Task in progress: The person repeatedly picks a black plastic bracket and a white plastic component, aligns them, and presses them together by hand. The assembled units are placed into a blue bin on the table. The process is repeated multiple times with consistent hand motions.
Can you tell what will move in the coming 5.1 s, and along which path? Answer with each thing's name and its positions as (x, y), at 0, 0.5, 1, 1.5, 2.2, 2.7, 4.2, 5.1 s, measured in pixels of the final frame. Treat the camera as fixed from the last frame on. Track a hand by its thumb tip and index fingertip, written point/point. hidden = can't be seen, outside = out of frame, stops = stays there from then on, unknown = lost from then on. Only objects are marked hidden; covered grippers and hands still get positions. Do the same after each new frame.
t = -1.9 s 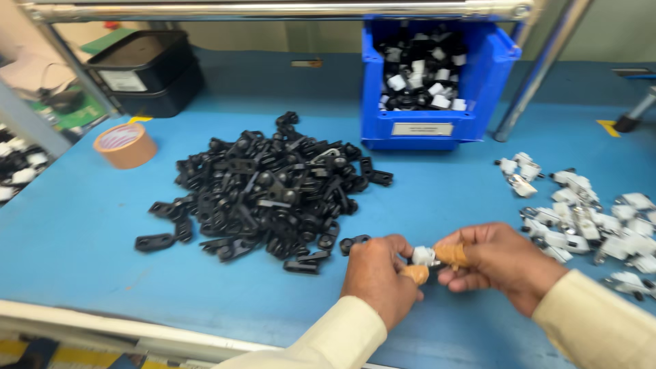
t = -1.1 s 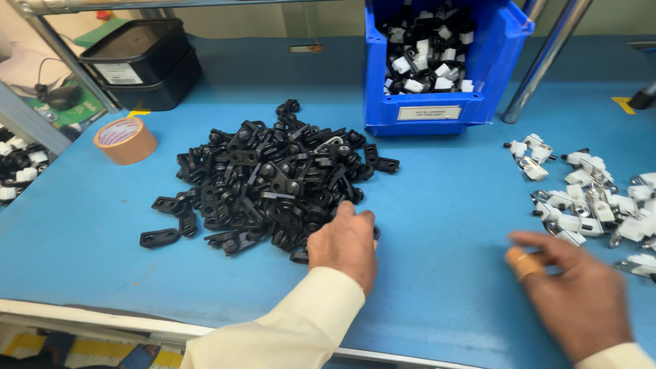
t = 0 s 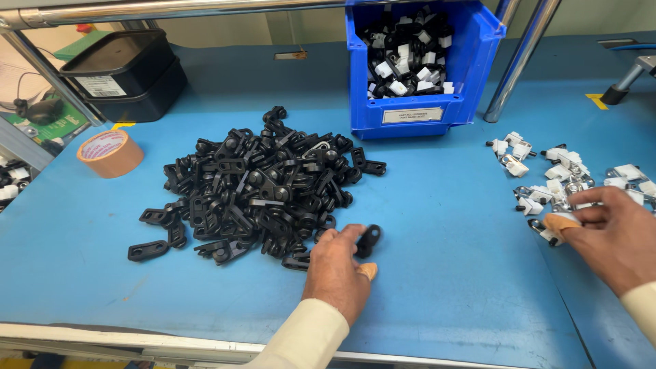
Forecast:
black plastic bracket: (368, 240) (379, 248) (412, 266) (414, 264) (437, 265) (423, 260) stops
white plastic component with metal tab: (564, 217) (462, 239) (462, 251) (452, 243) (443, 242) (434, 250) (431, 241) (423, 247)
left hand: (369, 272)/(365, 227) (362, 257)/(373, 241) (391, 255)/(411, 249) (403, 261)/(387, 250) (422, 251)/(417, 245) (409, 246)/(418, 254) (417, 252)/(423, 261) (424, 267)/(416, 240)
right hand: (551, 219)/(571, 199) (469, 256)/(461, 231) (483, 242)/(448, 246) (464, 264)/(449, 227) (443, 252)/(447, 233) (438, 265)/(436, 235) (438, 252)/(435, 233) (449, 245)/(440, 243)

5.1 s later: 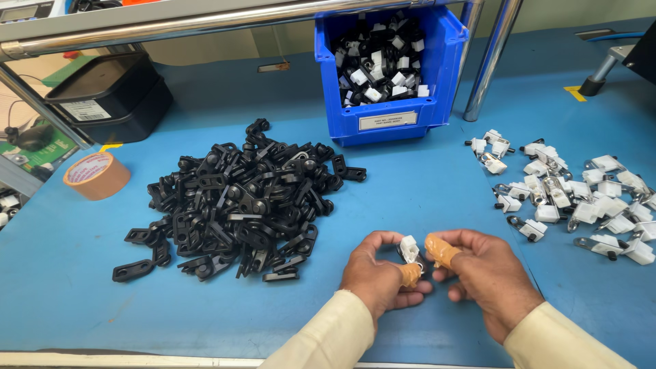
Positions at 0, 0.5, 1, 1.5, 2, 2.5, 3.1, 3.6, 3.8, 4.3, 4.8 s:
black plastic bracket: (412, 259) (424, 274) (415, 263) (412, 258) (415, 263) (419, 240) (412, 241) (421, 249) (422, 249) (425, 250) (427, 252)
white plastic component with metal tab: (409, 249) (416, 261) (413, 258) (408, 257) (422, 262) (419, 245) (414, 244) (423, 251) stops
left hand: (411, 270)/(403, 243) (424, 279)/(418, 249) (425, 271)/(416, 242) (417, 264)/(401, 247) (408, 270)/(410, 254) (399, 272)/(409, 250) (398, 268)/(406, 252) (421, 265)/(414, 261) (420, 261)/(413, 261) (415, 257)/(412, 260) (418, 255)/(414, 260)
right hand: (435, 246)/(428, 244) (437, 260)/(431, 262) (448, 277)/(436, 250) (443, 257)/(427, 262) (427, 246)/(424, 244) (435, 252)/(424, 250) (435, 257)/(422, 246) (445, 245)/(431, 243) (454, 234)/(436, 241) (451, 253)/(439, 229) (451, 242)/(435, 235)

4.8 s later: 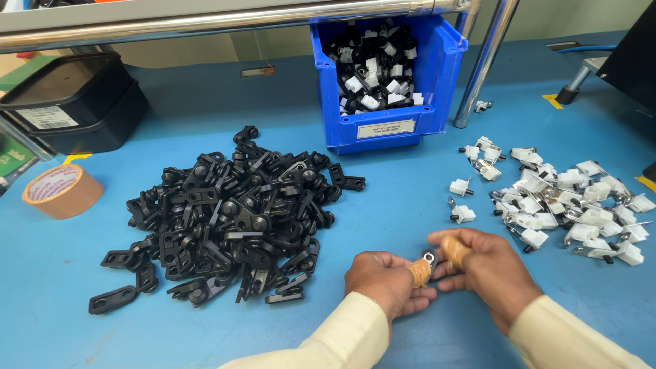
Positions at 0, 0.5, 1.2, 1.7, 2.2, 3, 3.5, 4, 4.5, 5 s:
black plastic bracket: (427, 261) (416, 239) hidden hidden hidden hidden hidden hidden hidden hidden
white plastic component with metal tab: (427, 260) (422, 233) hidden hidden hidden hidden hidden hidden hidden hidden
black plastic bracket: (336, 173) (336, 173) (336, 173) (336, 173) (361, 205) (405, 261) (434, 277) (433, 278) (428, 270) (423, 263)
white plastic component with metal tab: (460, 188) (460, 185) (460, 182) (436, 250) (446, 276) (437, 271) (444, 261) (436, 261) (434, 267) (429, 257)
left hand: (419, 265)/(415, 269) (393, 255)/(398, 273) (322, 249)/(326, 248) (319, 155)/(314, 151) (323, 175)/(316, 164) (392, 254)/(382, 254) (425, 270)/(402, 264) (416, 267)/(412, 281) (410, 269)/(410, 263) (412, 281)/(410, 276)
right hand: (449, 249)/(432, 242) (428, 222)/(421, 210) (464, 197)/(458, 177) (438, 272)/(426, 237) (436, 289)/(440, 258) (439, 287)/(438, 256) (441, 271)/(444, 250) (446, 281)/(437, 245) (437, 277)/(427, 251) (446, 271)/(428, 244)

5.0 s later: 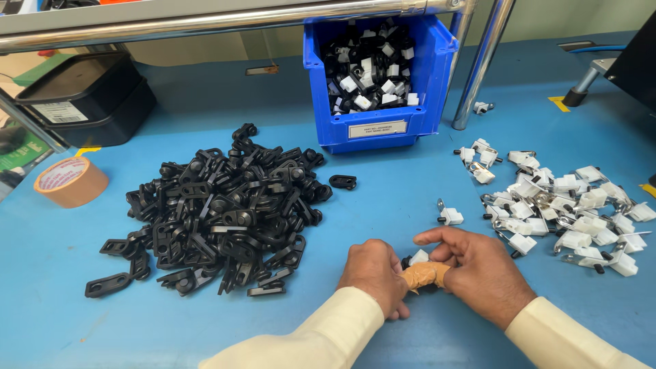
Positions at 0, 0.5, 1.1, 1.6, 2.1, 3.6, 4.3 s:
black plastic bracket: (408, 263) (417, 281) (419, 282) (404, 264) (411, 283) (410, 268) (426, 286)
white plastic component with metal tab: (418, 258) (417, 259) (420, 267) (414, 252) (403, 261) (407, 261) (432, 284)
left hand: (399, 281)/(398, 276) (397, 270)/(403, 280) (400, 278)/(409, 269) (420, 278)/(400, 270) (405, 279)/(395, 255) (416, 275)/(399, 256) (422, 283)/(413, 269)
right hand: (436, 273)/(420, 246) (421, 262)/(412, 251) (431, 255)/(421, 246) (415, 258)/(416, 247) (423, 262)/(421, 267) (447, 278)/(431, 270) (444, 270)/(434, 270)

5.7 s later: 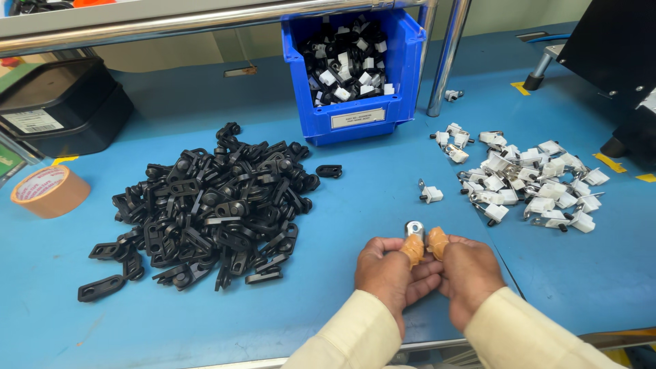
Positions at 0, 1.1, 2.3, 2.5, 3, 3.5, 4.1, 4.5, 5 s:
black plastic bracket: (414, 232) (415, 243) (418, 249) (421, 246) (413, 242) (407, 238) (407, 238) (410, 248) (385, 193)
white plastic component with metal tab: (415, 233) (418, 242) (422, 247) (424, 246) (415, 242) (409, 239) (407, 239) (415, 244) (392, 186)
left hand: (411, 249)/(410, 244) (417, 256)/(406, 254) (426, 258)/(412, 254) (421, 256)/(409, 254) (409, 259)/(405, 251) (402, 260)/(403, 250) (394, 257)/(400, 248) (415, 262)/(400, 243) (403, 283)/(394, 265)
right hand: (445, 253)/(428, 241) (449, 237)/(433, 237) (435, 235)/(425, 235) (441, 230)/(425, 232) (442, 242)/(426, 232) (432, 247)/(419, 239) (443, 247)/(429, 232) (434, 238)/(426, 234) (403, 174)/(396, 180)

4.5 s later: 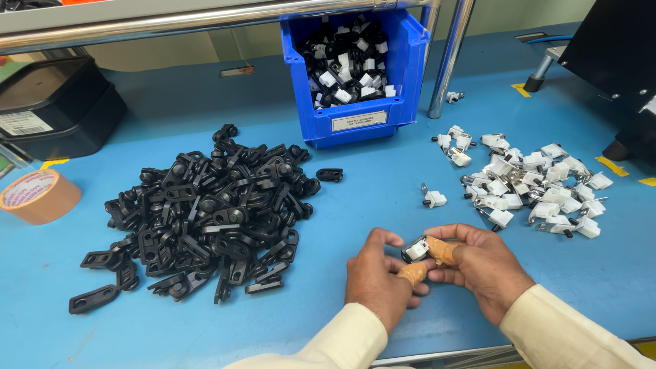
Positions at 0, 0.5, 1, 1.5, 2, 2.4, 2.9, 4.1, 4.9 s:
black plastic bracket: (412, 253) (387, 197) hidden hidden hidden hidden hidden hidden hidden
white plastic component with metal tab: (417, 249) (394, 190) hidden hidden hidden hidden hidden hidden hidden
black plastic bracket: (329, 175) (329, 175) (336, 173) (381, 252) (382, 258) (381, 269) (383, 273) (391, 274) (410, 266)
white plastic component with metal tab: (435, 198) (435, 198) (435, 198) (435, 198) (440, 191) (420, 212) (415, 221) (424, 215) (415, 244)
left hand: (418, 268)/(402, 248) (406, 289)/(396, 271) (389, 282)/(389, 276) (368, 266)/(376, 247) (383, 270)/(373, 254) (383, 271)/(369, 264) (376, 268)/(367, 264) (379, 270)/(369, 268) (396, 265)/(389, 262)
right hand: (437, 242)/(428, 238) (405, 178)/(398, 184) (357, 172)/(351, 159) (398, 232)/(392, 227) (436, 207)/(426, 176) (415, 231)/(400, 198) (415, 243)/(394, 212) (422, 226)/(422, 206) (419, 258)/(414, 237)

